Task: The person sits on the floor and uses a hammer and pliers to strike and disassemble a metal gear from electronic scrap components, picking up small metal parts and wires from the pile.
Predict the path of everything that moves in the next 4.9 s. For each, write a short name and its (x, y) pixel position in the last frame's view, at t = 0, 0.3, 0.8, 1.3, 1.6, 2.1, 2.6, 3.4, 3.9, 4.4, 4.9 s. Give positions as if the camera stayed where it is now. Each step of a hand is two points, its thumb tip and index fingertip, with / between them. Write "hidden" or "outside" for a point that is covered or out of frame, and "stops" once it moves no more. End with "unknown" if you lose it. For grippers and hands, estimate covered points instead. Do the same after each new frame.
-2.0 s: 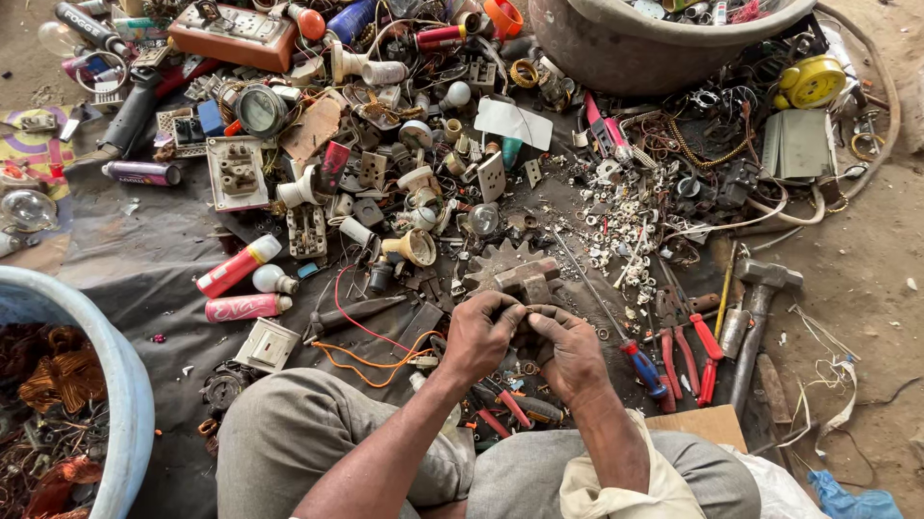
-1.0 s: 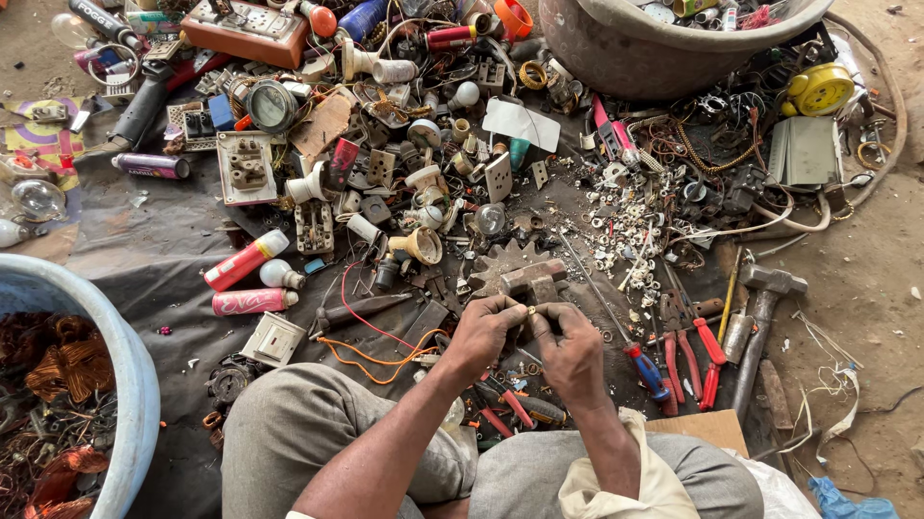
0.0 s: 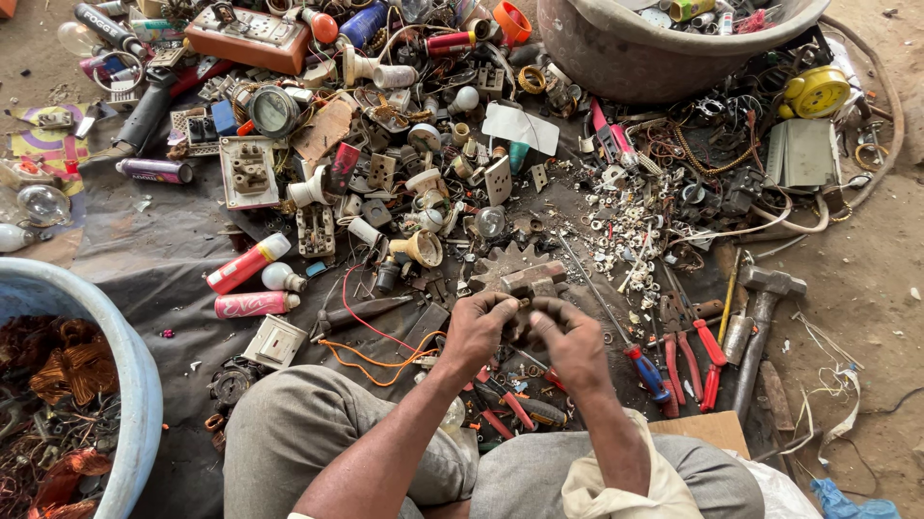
small brass metal piece: (524, 303) (521, 305) (490, 323) hidden hidden hidden hidden hidden hidden hidden hidden
short bent wire with small metal part: hidden hidden hidden hidden hidden hidden (430, 270) (500, 312) (509, 323) (520, 354) (527, 343)
left hand: (512, 302)/(519, 310) (510, 292)/(520, 303) (484, 321)/(488, 310) (119, 399)/(116, 384) (163, 395)/(138, 373) (378, 253)/(376, 254) (422, 255)/(427, 260) (473, 316)/(471, 311) (479, 323)/(480, 330) (501, 379)/(502, 369) (535, 358)/(503, 354)
right hand: (538, 321)/(535, 309) (536, 313)/(530, 306) (539, 334)/(533, 315) (545, 336)/(541, 321) (568, 336)/(567, 321) (544, 349)/(547, 331) (530, 342)/(531, 320) (526, 333)/(516, 310) (540, 323)/(525, 326) (543, 332)/(534, 337) (545, 330)/(535, 333)

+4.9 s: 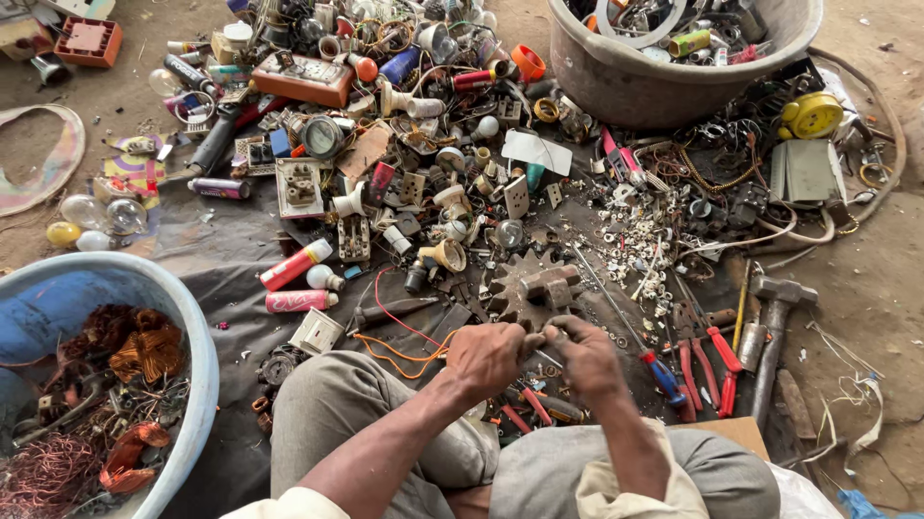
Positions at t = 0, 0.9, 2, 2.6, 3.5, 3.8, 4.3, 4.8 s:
hammer with rusty head and dark metal handle: (557, 293) (557, 293) (557, 293) (558, 308) (579, 298) (571, 300) (583, 299) (603, 296)
short bent wire with small metal part: (533, 340) (532, 314) (531, 301) (495, 306) (523, 295) (507, 289) (514, 289) (472, 280)
left hand: (540, 352)/(511, 349) (531, 334)/(526, 307) (511, 312)/(511, 305) (488, 302)/(486, 307) (501, 314)/(496, 318) (501, 295)/(498, 297) (511, 311)/(502, 287) (475, 281)/(477, 271)
right hand: (550, 329)/(541, 334) (540, 321)/(537, 323) (558, 302)/(544, 314) (550, 330)/(572, 327) (572, 326)/(594, 302) (566, 325)/(589, 303) (576, 323)/(594, 303) (593, 315)/(603, 306)

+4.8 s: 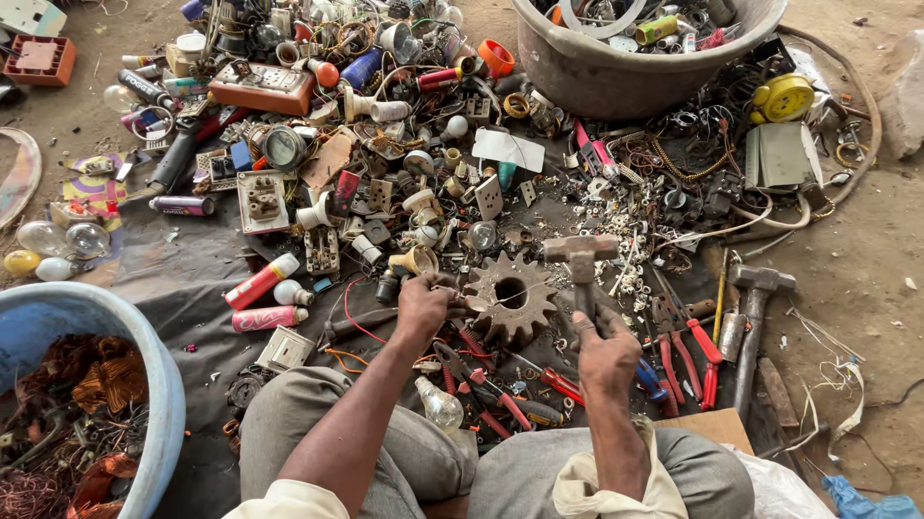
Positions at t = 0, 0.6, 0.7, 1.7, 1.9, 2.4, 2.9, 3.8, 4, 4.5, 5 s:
hammer with rusty head and dark metal handle: (583, 296) (538, 303) (549, 301) (551, 306) (522, 321) (522, 313) (517, 320) (539, 364) (525, 365) (532, 408) (532, 408)
short bent wire with small metal part: (450, 285) (481, 291) (484, 293) (478, 295) (474, 294) (472, 292) (477, 292) (478, 289) (483, 293) (544, 315) (511, 319)
left hand: (454, 287)/(455, 276) (475, 296)/(474, 293) (473, 299)/(475, 291) (469, 302)/(463, 306) (465, 308)/(463, 310) (467, 306)/(460, 303) (468, 302)/(464, 302) (475, 289)/(469, 290) (488, 297)/(471, 297) (535, 342)/(520, 340) (499, 311)/(506, 313)
right hand: (573, 316)/(584, 306) (543, 333)/(559, 309) (548, 328)/(567, 304) (543, 328)/(561, 310) (526, 340)/(539, 337) (531, 338)/(545, 327) (526, 329)/(540, 305) (537, 372)/(539, 367) (524, 368)/(534, 352) (565, 301)/(554, 302) (529, 322)/(520, 325)

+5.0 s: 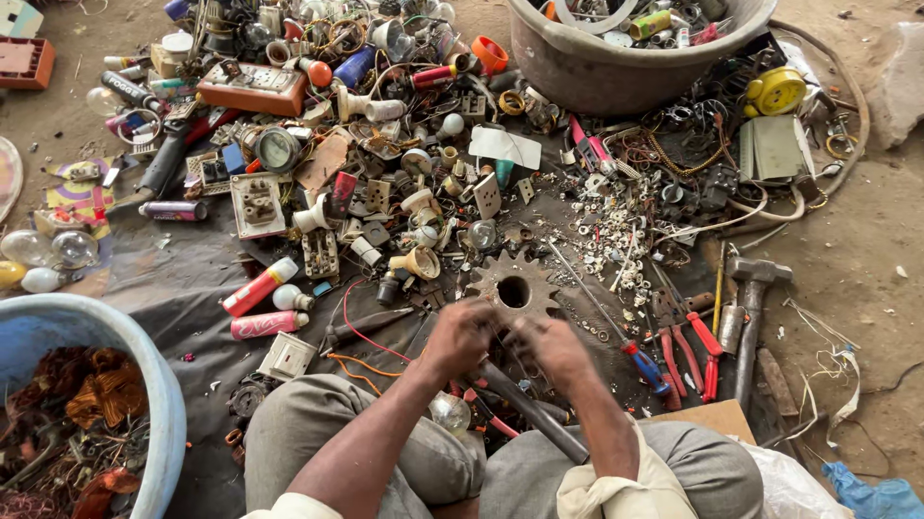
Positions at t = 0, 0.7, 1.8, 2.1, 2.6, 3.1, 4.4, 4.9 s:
hammer with rusty head and dark metal handle: (525, 404) (504, 379) (521, 290) (537, 297) (555, 318) (546, 332) stops
short bent wire with small metal part: (504, 320) (470, 291) (472, 282) (474, 287) (437, 266) (488, 274) (506, 366) (494, 366)
left hand: (492, 312)/(499, 314) (454, 300)/(464, 283) (458, 298)/(464, 288) (463, 297)/(466, 291) (441, 276)/(447, 274) (474, 291)/(481, 280) (495, 376)/(504, 368) (506, 381)/(497, 382)
right hand: (522, 322)/(513, 326) (506, 398)/(508, 374) (514, 291)/(528, 257) (525, 308)/(544, 274) (544, 323)/(544, 319) (528, 346)/(560, 336) (514, 354)/(503, 348) (493, 352)/(484, 350)

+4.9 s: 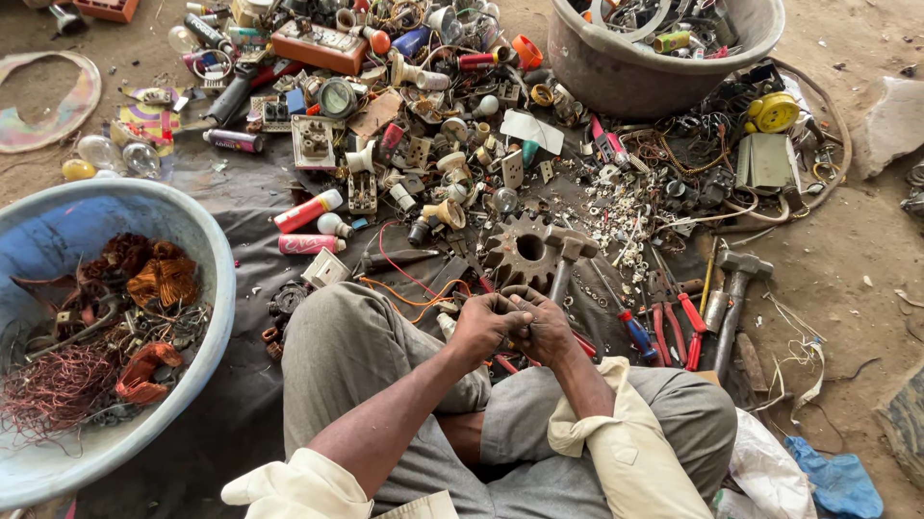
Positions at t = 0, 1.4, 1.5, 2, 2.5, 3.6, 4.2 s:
short bent wire with small metal part: (517, 306) (515, 300) (514, 298) (517, 302) (527, 296) (480, 283) (511, 292)
left hand: (528, 315)/(519, 316) (504, 284)/(514, 292) (503, 282)/(511, 294) (508, 284)/(511, 295) (520, 302)/(525, 292) (470, 259)/(488, 253) (492, 284)/(500, 280)
right hand: (516, 296)/(508, 295) (524, 313)/(519, 306) (521, 314)/(516, 305) (524, 313)/(516, 304) (537, 304)/(527, 296) (496, 292)/(505, 267) (527, 299)/(525, 287)

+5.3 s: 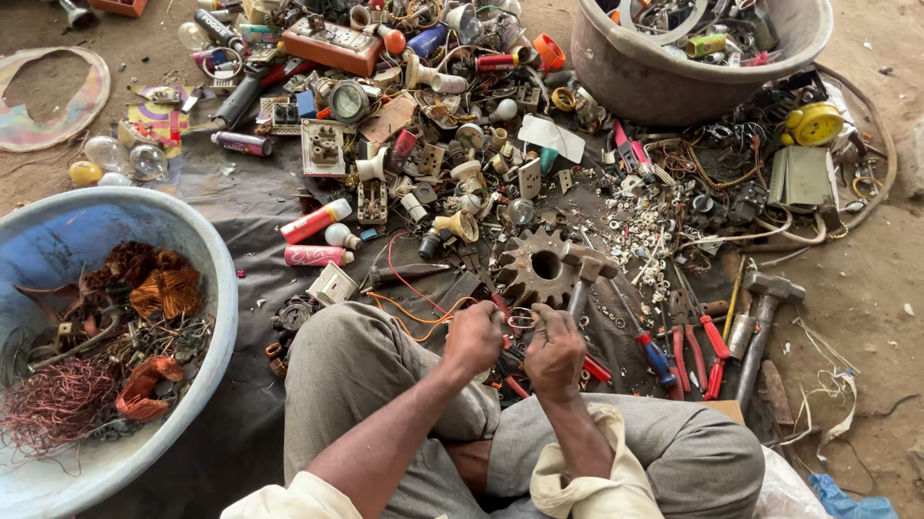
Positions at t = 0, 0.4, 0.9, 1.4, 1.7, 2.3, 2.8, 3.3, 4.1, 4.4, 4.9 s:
short bent wire with small metal part: (521, 319) (494, 322) (515, 311) (526, 310) (533, 309) (509, 312) hidden hidden hidden hidden hidden
left hand: (501, 311)/(501, 319) (489, 308)/(499, 321) (508, 297)/(513, 291) (520, 308)/(518, 288) (527, 323)/(531, 307) (512, 316)/(517, 315) (213, 261)/(201, 257) (366, 198)/(354, 196) (425, 192)/(426, 195) (434, 194)/(433, 203) (432, 203)/(428, 216)
right hand: (536, 317)/(536, 308) (505, 332)/(503, 314) (527, 325)/(529, 314) (521, 326)/(519, 303) (526, 327)/(526, 298) (508, 334)/(511, 300) (561, 305)/(572, 278) (615, 306)/(618, 281) (547, 313)/(554, 300) (540, 319)/(544, 303) (536, 319)/(538, 302)

